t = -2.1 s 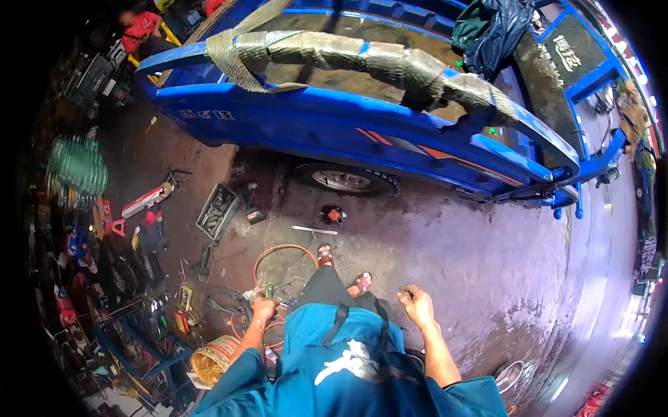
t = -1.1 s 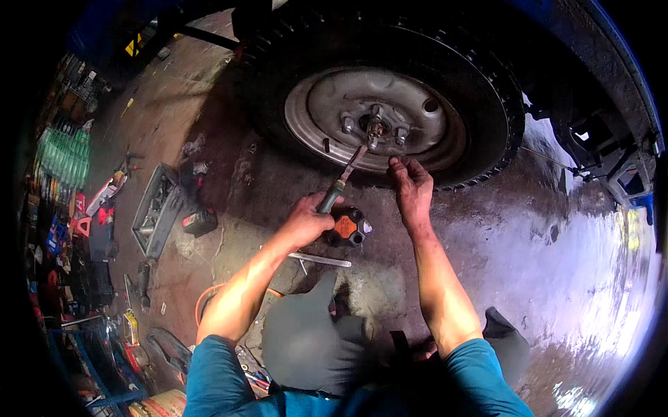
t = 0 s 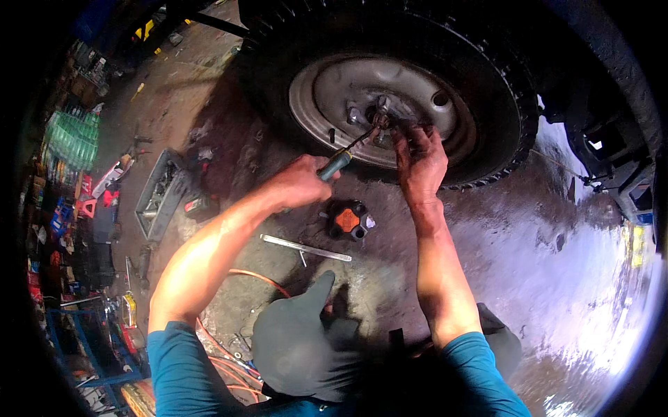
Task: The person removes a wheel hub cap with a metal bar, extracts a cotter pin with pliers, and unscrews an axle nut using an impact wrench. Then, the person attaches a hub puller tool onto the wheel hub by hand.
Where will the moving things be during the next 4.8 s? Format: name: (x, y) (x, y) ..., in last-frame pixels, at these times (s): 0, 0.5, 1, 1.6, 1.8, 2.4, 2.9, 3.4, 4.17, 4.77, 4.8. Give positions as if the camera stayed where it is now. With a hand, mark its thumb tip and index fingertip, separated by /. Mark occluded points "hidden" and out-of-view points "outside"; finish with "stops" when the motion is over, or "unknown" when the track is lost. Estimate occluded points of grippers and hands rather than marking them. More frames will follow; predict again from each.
pliers with green and yellow handles: (345, 155) (342, 155) (343, 151) (348, 161) (350, 160) (353, 150) (342, 147) (349, 149) (338, 148) (333, 138) (333, 137)
left hand: (324, 193)/(332, 179) (323, 190)/(333, 172) (318, 178)/(323, 170) (321, 189)/(328, 178) (321, 187)/(329, 177) (323, 181)/(328, 170) (311, 179)/(319, 168) (322, 174)/(321, 170) (307, 160)/(310, 158) (304, 148)/(304, 142) (304, 148)/(303, 141)

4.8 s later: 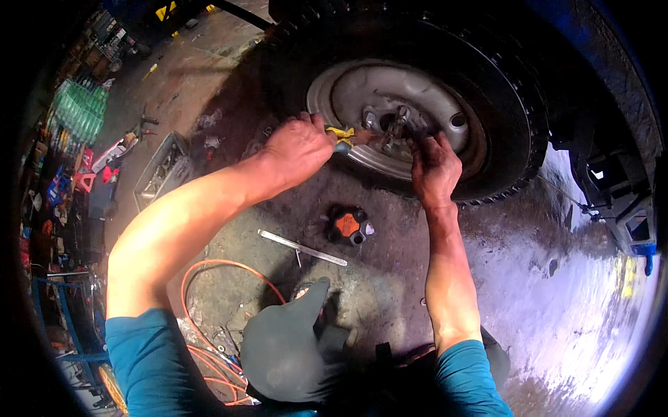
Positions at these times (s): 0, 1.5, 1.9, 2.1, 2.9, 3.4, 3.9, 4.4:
pliers with green and yellow handles: (345, 139) (383, 157) (387, 157) (389, 165) (415, 175) (444, 174) (383, 164) (417, 175)
left hand: (315, 146)/(315, 139) (363, 188)/(389, 170) (373, 190)/(382, 179) (372, 202)/(373, 197) (443, 214)/(440, 206) (468, 204)/(465, 202) (364, 198)/(387, 183) (435, 209)/(434, 207)
right hand: (417, 145)/(422, 141) (414, 162)/(417, 151) (416, 163)/(422, 155) (507, 148)/(542, 146) (542, 126)/(561, 98) (540, 121)/(560, 99) (544, 131)/(559, 110) (544, 133)/(554, 107)

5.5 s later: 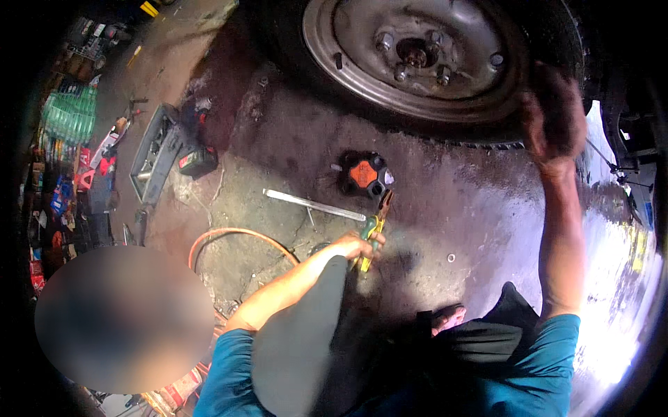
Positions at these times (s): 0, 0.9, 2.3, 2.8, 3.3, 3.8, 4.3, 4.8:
pliers with green and yellow handles: (374, 229) (359, 249) stops
grey box of sockets: (158, 154) (158, 154) (171, 218) (165, 214) stops
large dark impact socket: hidden hidden hidden (164, 228) (368, 152) (419, 96) (410, 69) (415, 126)
left hand: (372, 255)/(379, 244) (166, 297)/(168, 294) (176, 253)/(171, 257) (172, 235)/(165, 235) (206, 186)/(205, 181) (222, 189)/(222, 187) (216, 192)/(216, 190) (188, 153)/(183, 154)
right hand: (533, 93)/(543, 71) (406, 150)/(405, 146) (300, 202)/(306, 198) (253, 213)/(251, 188) (384, 141)/(367, 135) (435, 82)/(416, 80) (439, 65)/(418, 61) (439, 111)/(417, 107)

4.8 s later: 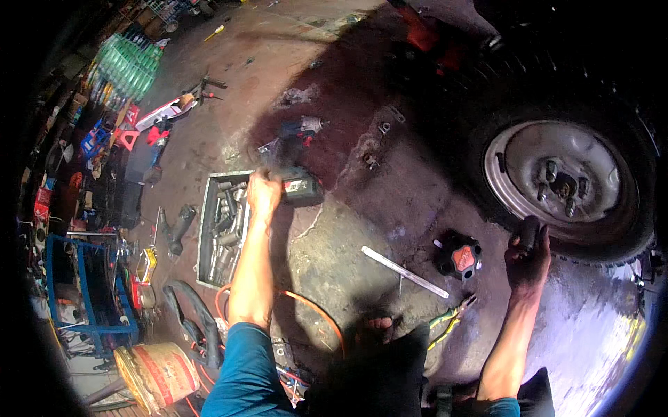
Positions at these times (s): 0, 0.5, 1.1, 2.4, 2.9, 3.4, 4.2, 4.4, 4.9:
large dark impact socket: (529, 232) (486, 268) (485, 255) (491, 276) (491, 267) (496, 258) (540, 197) (536, 184) (547, 190)
cordless impact wrench: (292, 167) (293, 168) (430, 271) (432, 299) (432, 302) (473, 323) (531, 271) (518, 264) (540, 262)
left hand: (276, 172)/(266, 169) (301, 173)/(294, 167) (421, 297)/(423, 270) (422, 322)/(431, 296) (419, 322)/(435, 299) (434, 311)/(454, 277) (487, 278)/(489, 244) (476, 272)/(477, 240) (492, 274)/(507, 217)
right hand: (551, 226)/(536, 217) (498, 258)/(491, 256) (502, 239)/(493, 236) (507, 261)/(492, 256) (510, 254)/(497, 252) (492, 255)/(482, 256) (544, 206)/(531, 203) (535, 195)/(522, 196) (557, 193)/(537, 187)

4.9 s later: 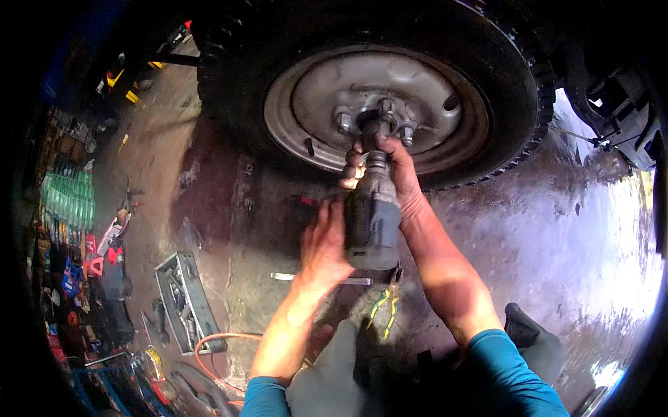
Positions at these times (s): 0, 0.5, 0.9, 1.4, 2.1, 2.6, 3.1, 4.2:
large dark impact socket: (375, 140) (374, 141) (382, 143) (377, 141) (376, 174) (365, 208) (336, 225) (346, 272)
cordless impact wrench: (371, 221) (370, 225) (375, 228) (375, 225) (356, 256) (311, 302) (229, 278) (283, 293)
left hand: (372, 248)/(344, 191) (375, 244)/(348, 197) (372, 250)/(344, 198) (372, 235)/(359, 214) (356, 271)/(357, 256) (316, 319)/(313, 310) (239, 283)/(240, 283) (289, 303)/(268, 271)
right hand: (388, 134)/(359, 145) (406, 117)/(358, 124) (535, 148)/(534, 137) (538, 139)/(524, 124) (402, 156)/(377, 162) (364, 198)/(365, 196) (352, 221)/(339, 217) (350, 253)/(343, 253)

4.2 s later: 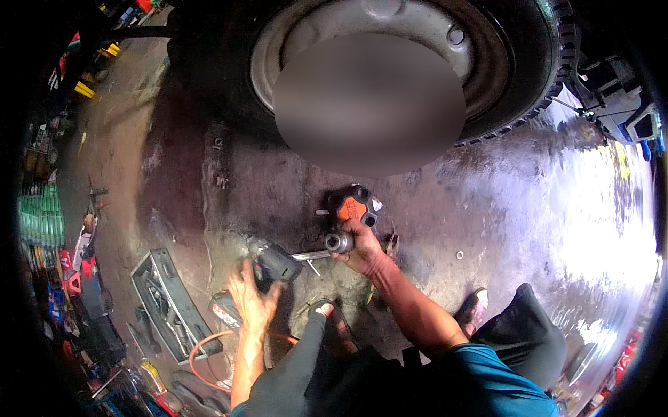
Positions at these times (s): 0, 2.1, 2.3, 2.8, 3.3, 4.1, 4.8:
large dark impact socket: (338, 243) (177, 256) stops
orange air hose: (202, 358) (263, 403) (278, 414) outside outside (222, 410) (222, 410)
left hand: (281, 285)/(254, 253) (269, 348)/(258, 341) (233, 389)/(225, 387) (185, 366)/(178, 364) (181, 369)/(181, 365) (229, 349)/(218, 347) (174, 284)/(169, 274)
right hand: (343, 221)/(335, 222) (263, 217)/(263, 198) (256, 220)/(258, 204) (267, 214)/(268, 203) (279, 211)/(280, 203) stops

